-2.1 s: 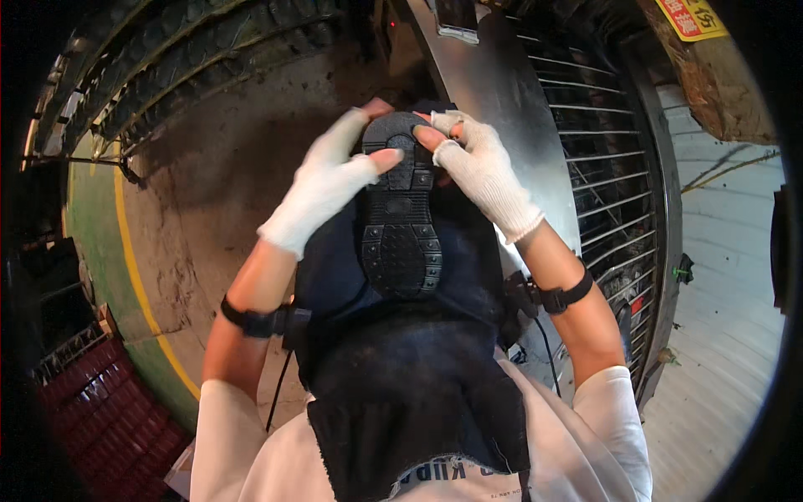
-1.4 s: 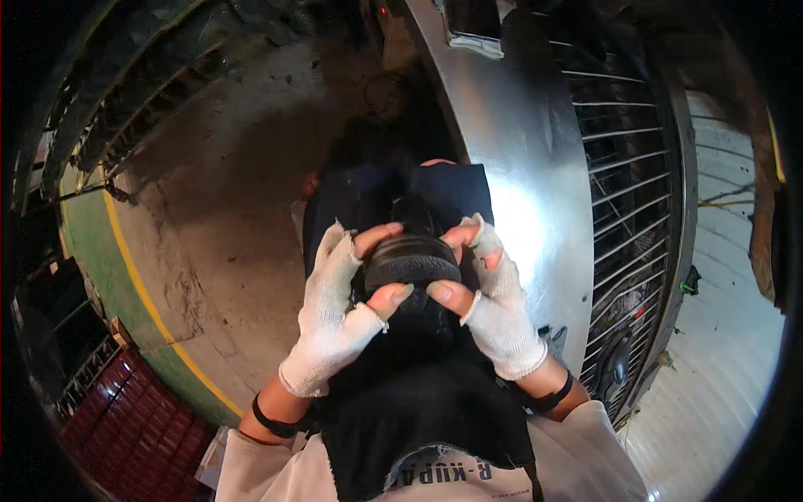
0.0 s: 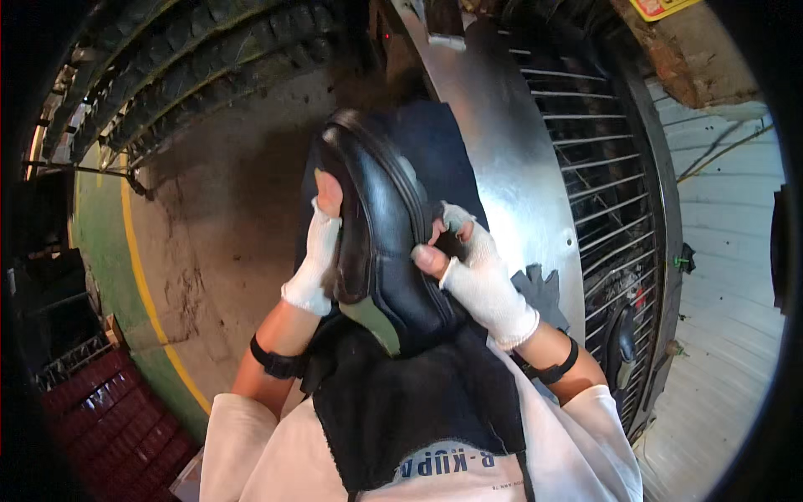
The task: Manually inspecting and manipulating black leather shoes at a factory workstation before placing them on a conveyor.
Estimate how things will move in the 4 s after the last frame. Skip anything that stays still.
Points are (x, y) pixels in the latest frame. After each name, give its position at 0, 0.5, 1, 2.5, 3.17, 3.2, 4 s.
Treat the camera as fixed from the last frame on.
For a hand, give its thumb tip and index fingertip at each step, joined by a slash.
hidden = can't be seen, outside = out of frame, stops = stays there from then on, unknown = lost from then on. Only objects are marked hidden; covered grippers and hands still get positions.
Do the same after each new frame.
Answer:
black leather shoe on green last: (383, 238) (395, 202) (628, 248) (659, 317) stops
left hand: (308, 173)/(392, 168) (331, 173)/(324, 160) (270, 186)/(252, 22) (435, 216)/(416, 223) (444, 208)/(408, 222) (442, 209)/(407, 224) (437, 206)/(406, 223)
right hand: (408, 259)/(425, 226) (399, 224)/(418, 154) (620, 256)/(627, 251) (480, 131)/(493, 100) (483, 118)/(491, 95) stops

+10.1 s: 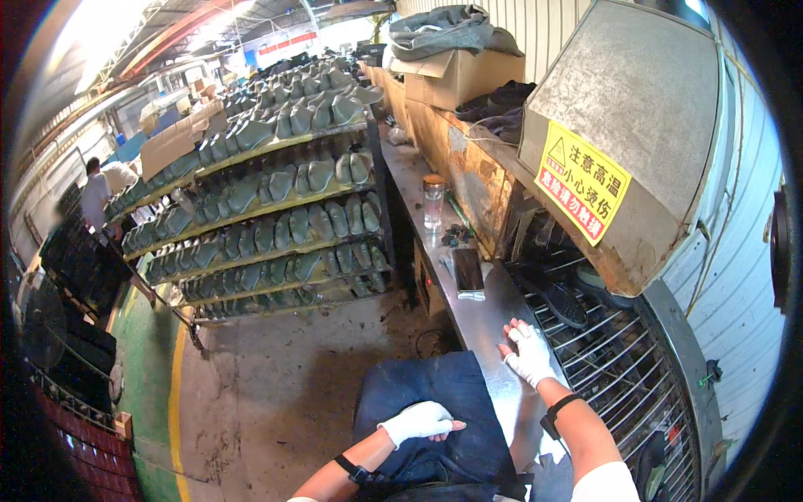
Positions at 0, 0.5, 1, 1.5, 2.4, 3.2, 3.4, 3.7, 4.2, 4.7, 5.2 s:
black rubber sole: (560, 302) (560, 302) (560, 302) (560, 302) (575, 310) (475, 391) (468, 376) (461, 362) (412, 405) (291, 441) (473, 399)
black leather shoe upper on green last: (602, 286) (602, 286) (602, 286) (602, 286) (602, 286) (602, 286) (602, 286) (584, 277) (583, 337) (545, 383) (450, 423)
left hand: (466, 425)/(443, 437) (467, 424)/(443, 437) (469, 422)/(446, 435) (467, 421)/(444, 434) (456, 428)/(438, 437) (437, 428)/(436, 426) (456, 431)/(455, 429) (456, 427)/(460, 425) (454, 422)/(461, 414) (435, 402)/(437, 387) (423, 382)/(461, 377)

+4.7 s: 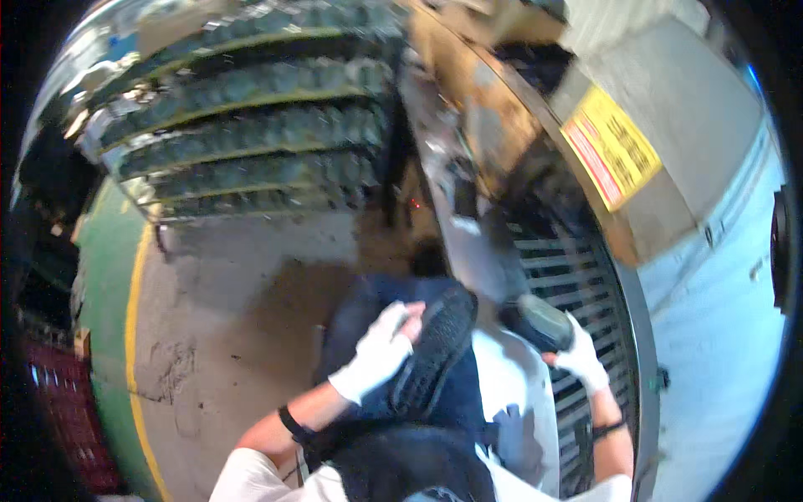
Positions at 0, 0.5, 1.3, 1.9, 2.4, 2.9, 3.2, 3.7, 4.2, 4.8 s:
black rubber sole: (434, 349) (483, 320) (393, 290) (399, 282) (408, 284) (418, 316) (487, 295) (441, 268) (440, 335) (422, 336)
black leather shoe upper on green last: (537, 323) (446, 347) (428, 341) (415, 344) (399, 345) (392, 367) (455, 355) (458, 312) (469, 358) (415, 351)
left hand: (418, 326)/(418, 311) (421, 300)/(453, 302) (379, 241)/(416, 239) (380, 255)/(425, 259) (386, 353)/(372, 266) (337, 347)/(363, 297) (450, 356)/(444, 290) (464, 310)/(431, 260) (443, 375)/(424, 312) (380, 382)/(416, 376)
right hand: (543, 358)/(553, 315) (482, 342)/(449, 334) (474, 329)/(425, 342) (454, 336)/(412, 352) (429, 344)/(410, 368) (433, 376)/(429, 343) (478, 332)/(492, 278) (450, 381)/(486, 313) (482, 356)/(481, 337) (443, 322)/(445, 298)

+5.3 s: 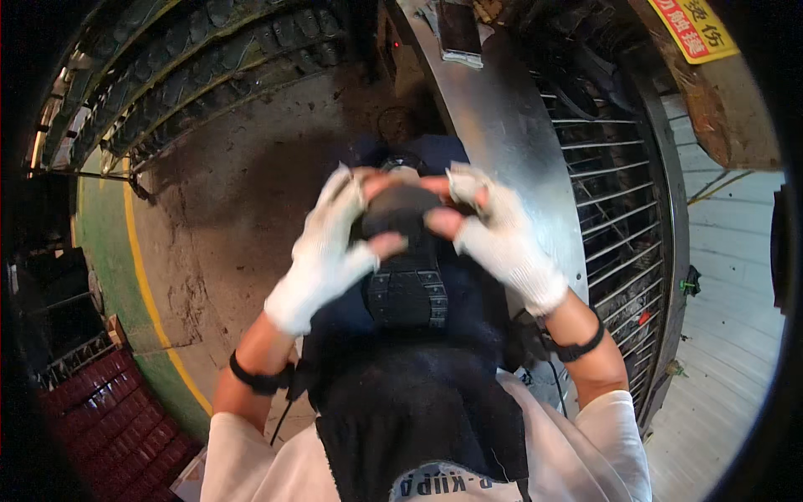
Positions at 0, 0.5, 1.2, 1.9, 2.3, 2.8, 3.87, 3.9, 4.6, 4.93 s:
black rubber sole: (405, 257) (409, 201) (406, 201) (420, 238) (425, 233) hidden hidden hidden hidden hidden
black leather shoe upper on green last: (404, 251) (410, 170) (406, 150) (378, 282) (398, 316) (466, 231) (636, 336) stops
black rubber sole: (572, 92) (572, 92) (572, 92) (572, 92) (572, 92) (572, 92) (574, 110) (570, 106) (429, 226) (438, 208)
left hand: (400, 257)/(393, 195) (407, 213)/(398, 169) (400, 217)/(394, 146) (277, 212)/(329, 164) (311, 266)/(377, 201) (421, 226)/(423, 182) (433, 254)/(421, 251) (430, 252)/(421, 250) (437, 237)/(422, 229) (438, 232)/(439, 230)
right hand: (432, 236)/(430, 204) (426, 210)/(436, 180) (414, 198)/(409, 140) (447, 336)/(429, 255) (392, 328)/(443, 196) (490, 267)/(479, 239) (573, 135)/(579, 150) (572, 135)/(580, 152) (585, 145)/(600, 120) (603, 118)/(619, 105)

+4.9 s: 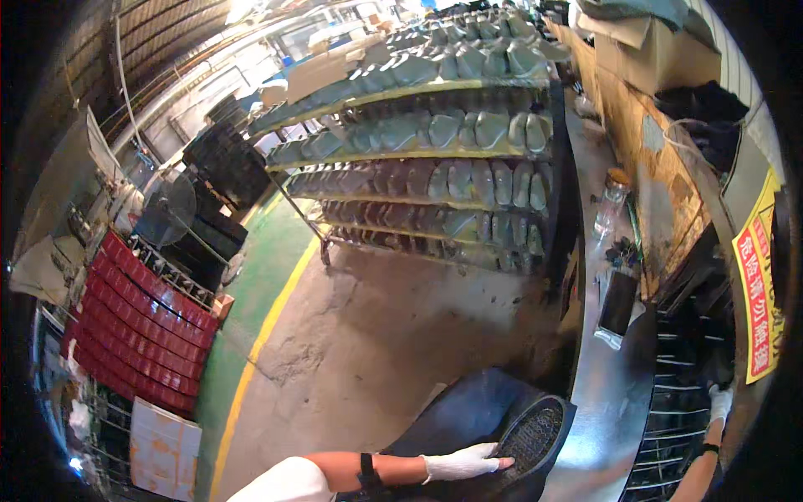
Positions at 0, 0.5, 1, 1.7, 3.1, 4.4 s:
black rubber sole: (524, 446) (528, 444) (515, 458) (528, 463) (518, 399) (471, 448)
black leather shoe upper on green last: (718, 370) (711, 378) (656, 487) (466, 487) (482, 482) (426, 495)
left hand: (514, 460)/(517, 458) (515, 460)/(521, 456) (518, 468)/(527, 457) (492, 415)/(540, 402) (497, 381)/(557, 382) (375, 437)/(456, 379)
right hand: (709, 394)/(729, 378) (695, 405)/(707, 401) (651, 486)/(664, 479) outside/(537, 482) (535, 485)/(514, 456) (464, 501)/(484, 472)

